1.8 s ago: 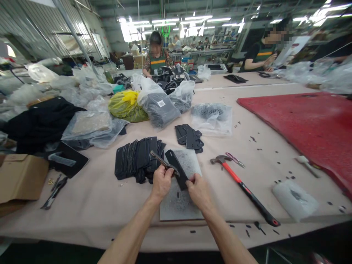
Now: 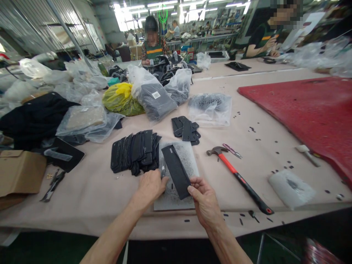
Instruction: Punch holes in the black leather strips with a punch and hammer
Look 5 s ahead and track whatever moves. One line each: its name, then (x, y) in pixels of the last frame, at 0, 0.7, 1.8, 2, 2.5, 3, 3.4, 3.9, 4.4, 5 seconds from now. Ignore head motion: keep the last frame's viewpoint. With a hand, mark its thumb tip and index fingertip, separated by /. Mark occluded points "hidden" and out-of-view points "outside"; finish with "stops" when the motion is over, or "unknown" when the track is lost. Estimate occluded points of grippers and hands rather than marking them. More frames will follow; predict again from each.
black leather strip: (177, 171) (159, 186) (161, 186) (162, 187) (154, 184) (181, 167) (179, 167) (180, 163) stops
metal hole punch: (163, 170) hidden hidden hidden hidden (163, 177) (163, 177) (163, 177) (163, 173) (161, 163)
left hand: (166, 176)/(161, 181) (162, 184)/(166, 190) (158, 207)/(166, 202) (158, 210)/(165, 208) (74, 218)/(77, 214) unknown
right hand: (188, 186)/(191, 181) (172, 196)/(172, 186) (165, 203)/(168, 189) (164, 206)/(167, 191) (170, 205)/(172, 190) (187, 179)/(191, 176) (187, 182)/(189, 178) (211, 169)/(209, 169) (220, 162)/(221, 162) (198, 184)/(194, 178)

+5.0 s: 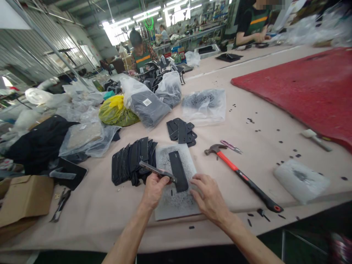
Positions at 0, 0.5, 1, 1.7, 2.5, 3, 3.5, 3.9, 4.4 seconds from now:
metal hole punch: (157, 171) (169, 184) (169, 184) (175, 181) (174, 183) (181, 179) stops
claw hammer with orange and black handle: (240, 173) (240, 173) (240, 173) (240, 173) (240, 173) (236, 170) (235, 184) (237, 172) (238, 182)
left hand: (170, 177)/(168, 176) (178, 183)/(181, 181) (179, 183)/(182, 181) (182, 183)/(184, 179) (181, 182)/(185, 178) (181, 184)/(185, 182) (180, 185)/(182, 186) stops
right hand: (195, 189)/(190, 183) (191, 192)/(185, 187) (193, 191)/(187, 187) (193, 191)/(186, 188) (193, 191)/(186, 188) (228, 173)/(230, 166) (225, 185)/(228, 185) (232, 190)/(239, 195) (231, 198)/(242, 209)

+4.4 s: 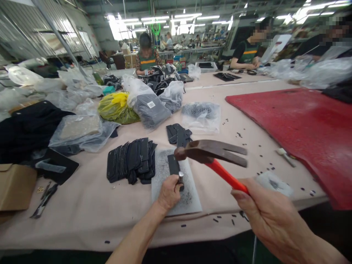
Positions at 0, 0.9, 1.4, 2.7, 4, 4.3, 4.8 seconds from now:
black leather strip: (174, 168) (174, 168) (174, 168) (174, 168) (175, 172) (178, 167) (195, 152)
metal hole punch: (180, 180) (182, 179) (181, 180) (165, 169) (154, 170) stops
claw hammer with orange and black handle: (234, 183) (263, 175) hidden (223, 189) stops
left hand: (179, 185)/(181, 186) (179, 185)/(181, 186) (178, 185)/(181, 186) (171, 174)/(175, 173) (162, 172)/(163, 172) stops
right hand: (233, 193)/(239, 203) (243, 191)/(243, 195) unknown

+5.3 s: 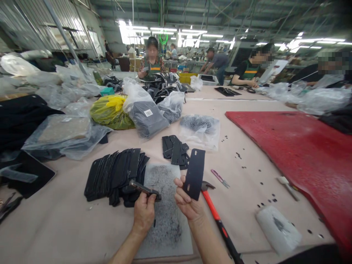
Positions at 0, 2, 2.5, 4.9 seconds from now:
metal hole punch: (145, 189) outside outside outside
pink thread snips: (220, 178) (133, 231) outside outside
left hand: (154, 195)/(155, 194) outside outside outside
right hand: (187, 184)/(184, 183) outside/(106, 256) outside outside

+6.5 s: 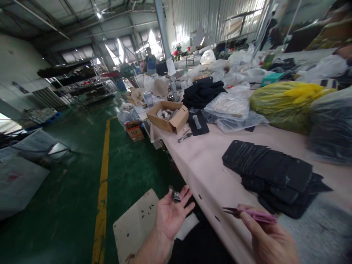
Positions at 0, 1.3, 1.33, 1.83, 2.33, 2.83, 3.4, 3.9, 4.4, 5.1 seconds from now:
metal hole punch: (175, 195) (182, 199) (183, 199) (180, 198) (176, 195) (169, 191) hidden hidden hidden hidden
pink thread snips: (252, 214) (212, 224) (212, 223) (203, 218) (210, 216) (210, 202) (249, 224) outside hidden hidden
left hand: (173, 189)/(174, 193) (178, 191)/(184, 191) (178, 191)/(184, 191) (178, 193)/(183, 191) (175, 192)/(179, 188) (170, 190)/(173, 183) (178, 187)/(182, 183) unknown
right hand: (241, 211)/(241, 210) (200, 217)/(197, 218) (200, 217)/(197, 218) (197, 213)/(192, 214) (197, 212)/(197, 214) (198, 206)/(200, 205) (275, 224)/(268, 227) unknown

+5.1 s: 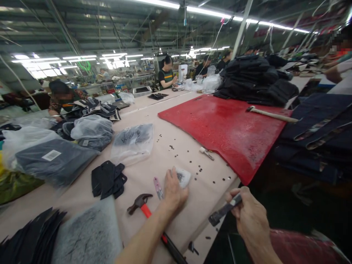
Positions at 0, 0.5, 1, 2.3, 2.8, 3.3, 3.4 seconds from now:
metal hole punch: (225, 210) (179, 150) (170, 159) (105, 261) outside outside outside
white wax block: (180, 178) (176, 175) (175, 174) (171, 180) stops
left hand: (185, 189)/(176, 169) (179, 186)/(166, 166) (179, 185)/(166, 166) outside outside outside outside
right hand: (240, 188)/(232, 195) (189, 133)/(188, 145) (169, 146)/(174, 155) (92, 237)/(99, 241) outside outside outside

